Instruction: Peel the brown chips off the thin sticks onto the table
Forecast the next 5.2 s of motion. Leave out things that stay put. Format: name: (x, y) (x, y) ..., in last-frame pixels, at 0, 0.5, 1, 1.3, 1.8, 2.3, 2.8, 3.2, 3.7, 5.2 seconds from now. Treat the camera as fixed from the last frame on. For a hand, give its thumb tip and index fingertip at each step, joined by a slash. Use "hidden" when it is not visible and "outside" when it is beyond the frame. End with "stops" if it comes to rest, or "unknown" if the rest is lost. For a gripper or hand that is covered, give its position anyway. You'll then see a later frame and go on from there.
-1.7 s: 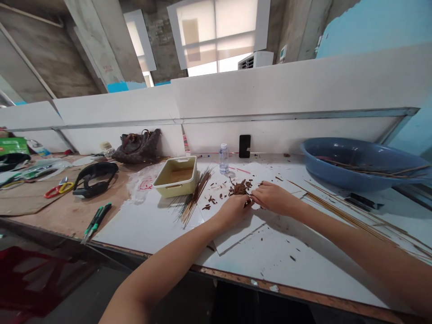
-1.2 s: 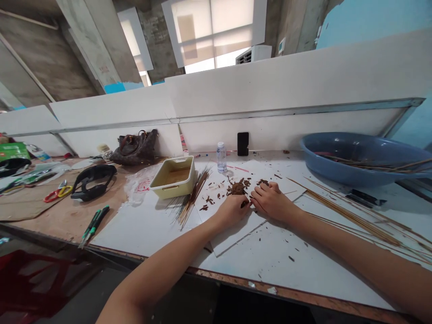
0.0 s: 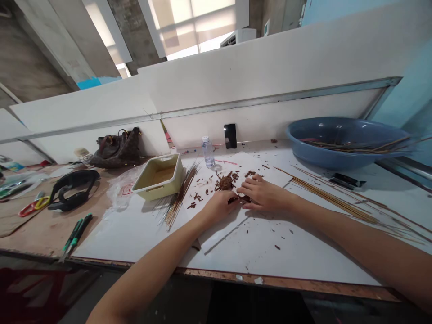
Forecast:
left hand: (238, 201)/(238, 204) (236, 197)/(237, 202) (237, 199)/(237, 203) (237, 200)/(238, 205) (236, 199)/(238, 201) (234, 197)/(237, 201) (233, 196)/(235, 200) (232, 196)/(235, 200) (232, 197)/(236, 200) (171, 164)/(167, 158)
right hand: (241, 205)/(241, 195) (245, 199)/(232, 190) (247, 200)/(233, 196) (245, 201)/(237, 199) (242, 198)/(243, 200) (240, 197)/(239, 194) (240, 197)/(237, 193) (243, 196)/(238, 194) (240, 198)/(238, 192) (247, 194)/(244, 196)

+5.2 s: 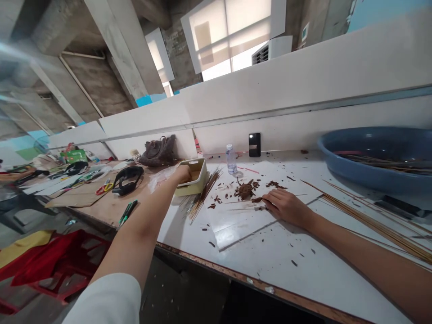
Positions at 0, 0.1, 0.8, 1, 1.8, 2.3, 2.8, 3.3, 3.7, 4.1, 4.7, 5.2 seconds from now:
left hand: (199, 166)/(195, 161) (196, 166)/(192, 162) (250, 177)/(250, 179) (261, 194)/(260, 194) (260, 198)/(261, 201) (260, 198)/(259, 205) (256, 196)/(258, 199) (258, 201)/(256, 206) (259, 200)/(259, 199) (259, 201)/(258, 199) (260, 198)/(257, 199) (263, 198)/(260, 197)
right hand: (266, 202)/(262, 203) (266, 202)/(263, 203) (265, 199)/(262, 200) (265, 198)/(263, 198) (263, 202)/(260, 198) (264, 202)/(261, 202) (264, 202)/(261, 202) (264, 203)/(264, 206) (264, 201)/(263, 202) (262, 203)/(258, 195) stops

